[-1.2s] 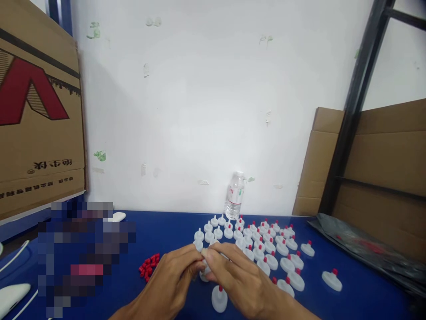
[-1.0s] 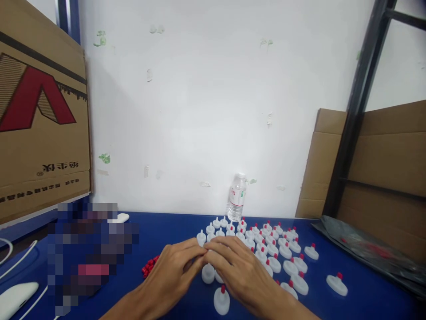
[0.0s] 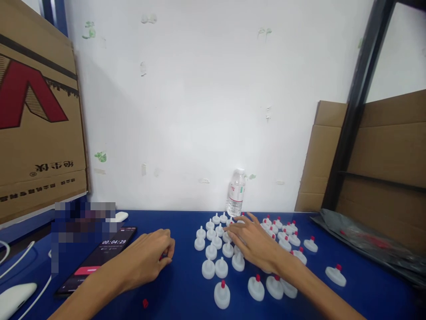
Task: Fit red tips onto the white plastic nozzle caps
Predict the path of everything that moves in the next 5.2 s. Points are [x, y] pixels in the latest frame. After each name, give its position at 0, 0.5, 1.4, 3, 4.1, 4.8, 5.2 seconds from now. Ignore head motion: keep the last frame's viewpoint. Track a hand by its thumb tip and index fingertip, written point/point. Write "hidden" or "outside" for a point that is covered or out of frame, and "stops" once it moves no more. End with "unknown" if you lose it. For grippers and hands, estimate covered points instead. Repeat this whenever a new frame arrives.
white plastic nozzle cap: [238, 261] [238, 259] [215, 255] [238, 263] stops
white plastic nozzle cap: [228, 250] [228, 250] [228, 250] [228, 250] hidden [222, 244] [212, 257]
small red tip: hidden [192, 245] hidden [240, 253] stops
left hand: [166, 255]/[167, 263] [191, 248]/[195, 248] [203, 257]/[215, 249] [161, 286]/[146, 301] [200, 255]/[208, 257] [201, 255]/[207, 253] [201, 254]/[210, 250]
right hand: [231, 232]/[225, 235] [240, 274]/[235, 259] [212, 268]/[210, 245] [238, 237]/[238, 239] unknown

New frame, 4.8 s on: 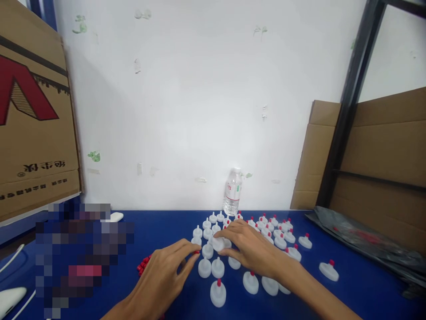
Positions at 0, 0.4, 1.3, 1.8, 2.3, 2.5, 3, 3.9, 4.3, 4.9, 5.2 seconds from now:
white plastic nozzle cap: [219, 243] [209, 257] [204, 261] [240, 214] [240, 227] hidden hidden hidden hidden hidden hidden
white plastic nozzle cap: hidden hidden hidden hidden hidden hidden [240, 228] [212, 251] [212, 254] [211, 257] [241, 215]
small red tip: [198, 252] [199, 254] [223, 224] [232, 213] [232, 227] hidden hidden hidden hidden hidden hidden
small red tip: hidden hidden hidden hidden hidden [194, 250] [195, 252] [200, 251] [201, 255] [202, 255] [233, 214]
left hand: [197, 255]/[203, 252] [198, 253]/[206, 250] [195, 255]/[187, 279] [190, 275]/[180, 291] [191, 259]/[197, 265] [190, 254]/[198, 257] [192, 256]/[200, 259] [197, 258]/[209, 247] [198, 259]/[210, 252] [200, 256]/[204, 265] [186, 242]/[192, 241]
right hand: [219, 254]/[214, 242] [210, 267]/[202, 252] [219, 267]/[193, 249] [241, 217]/[235, 214] [234, 228]/[232, 226] [232, 237]/[230, 236] [238, 229]/[238, 235] [209, 258]/[206, 246] [206, 267]/[203, 248] [206, 268]/[202, 253] [234, 217]/[232, 214]

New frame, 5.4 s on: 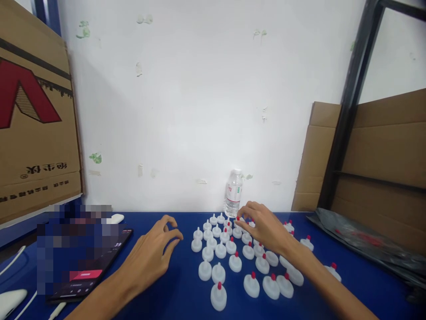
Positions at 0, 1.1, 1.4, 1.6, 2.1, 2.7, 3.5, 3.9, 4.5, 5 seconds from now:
white plastic nozzle cap: hidden hidden hidden hidden [248, 234] [225, 230] [210, 259] [207, 266] [248, 215] [248, 235]
small red tip: hidden hidden hidden hidden hidden [188, 242] [198, 258] [197, 263] [241, 212] hidden
left hand: [176, 237]/[181, 241] [160, 242]/[152, 256] [161, 248]/[155, 256] [159, 250]/[157, 258] [163, 249]/[163, 259] [186, 244]/[191, 242] [200, 262]/[201, 266] [199, 264]/[196, 281] [169, 240]/[165, 245] [154, 236]/[151, 247]
right hand: [238, 221]/[239, 219] [249, 237]/[248, 234] [250, 242]/[246, 236] [250, 240]/[246, 237] [248, 237]/[249, 235] [226, 237]/[221, 225] [207, 272]/[205, 251] [203, 281]/[202, 258] [243, 214]/[243, 213] [244, 229]/[247, 234]

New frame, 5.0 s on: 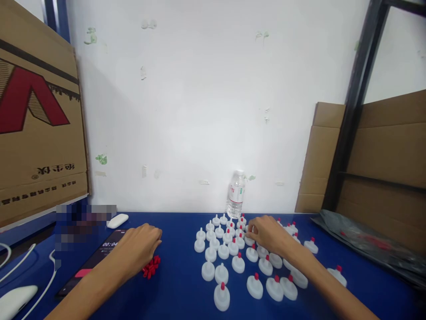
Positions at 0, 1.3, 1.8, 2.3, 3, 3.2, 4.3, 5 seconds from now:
white plastic nozzle cap: hidden [218, 222] [205, 246] [200, 245] [239, 211] [237, 219] hidden hidden
white plastic nozzle cap: hidden hidden hidden hidden hidden hidden [219, 217] [199, 228]
small red tip: hidden [184, 239] [195, 243] [213, 224] [231, 204] [232, 213] hidden hidden
left hand: [157, 235]/[154, 247] [183, 240]/[185, 242] [193, 246]/[199, 247] [193, 241]/[196, 250] [165, 246]/[165, 250] [162, 257]/[159, 256] [160, 266]/[158, 268] [177, 255]/[179, 256]
right hand: [246, 230]/[250, 235] [214, 225]/[211, 218] [205, 251]/[193, 236] [210, 244]/[188, 232] [232, 209]/[227, 209] [232, 214]/[230, 224] [214, 211]/[227, 226] [201, 239]/[184, 222]

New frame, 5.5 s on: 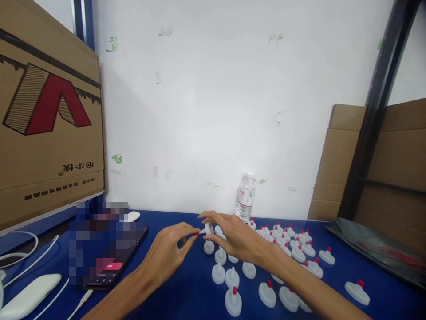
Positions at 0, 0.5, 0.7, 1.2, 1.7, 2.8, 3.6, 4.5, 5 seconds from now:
white plastic nozzle cap: [208, 230] [206, 228] [203, 232] [232, 211] hidden hidden hidden hidden hidden
white plastic nozzle cap: hidden hidden hidden hidden [232, 224] [204, 234] [198, 236] hidden hidden
left hand: [197, 235]/[202, 235] [196, 229]/[200, 236] [197, 230]/[196, 244] [174, 243]/[166, 256] [177, 244]/[171, 256] [197, 232]/[199, 235] [196, 228]/[198, 235] [197, 284]/[186, 299] [203, 258]/[190, 269]
right hand: [207, 239]/[196, 216] [203, 235]/[197, 218] [202, 239]/[193, 224] [230, 210]/[223, 210] [228, 215]/[236, 228] [209, 241]/[195, 230] [207, 236]/[193, 238] [221, 222]/[219, 225] [222, 220]/[222, 226]

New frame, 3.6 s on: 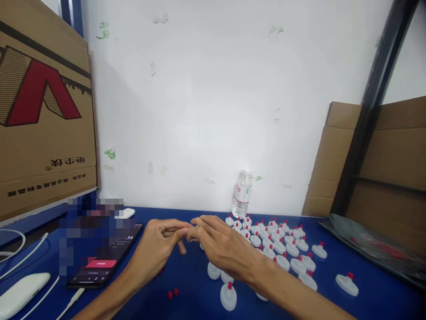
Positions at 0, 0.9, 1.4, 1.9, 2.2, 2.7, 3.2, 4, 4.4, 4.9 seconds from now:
white plastic nozzle cap: hidden hidden hidden [216, 223] [219, 216] [205, 220] [201, 231] [200, 228] [203, 235] [215, 219]
small red tip: [176, 292] hidden hidden hidden hidden hidden [189, 229] [191, 231] [202, 221] [213, 212]
left hand: [191, 225]/[194, 231] [193, 280]/[181, 294] [199, 254]/[186, 265] [202, 260]/[185, 258] [203, 258]/[185, 263] [187, 231]/[189, 240] [191, 231]/[192, 232] [192, 230]/[188, 250] [189, 231]/[180, 249] unknown
right hand: [203, 232]/[189, 234] [217, 218]/[215, 221] [218, 217]/[218, 222] [215, 224]/[214, 229] [215, 220]/[213, 217] [208, 226]/[197, 219] [201, 235]/[190, 224] [201, 234]/[192, 222] [202, 237]/[197, 238] [214, 219]/[208, 223]

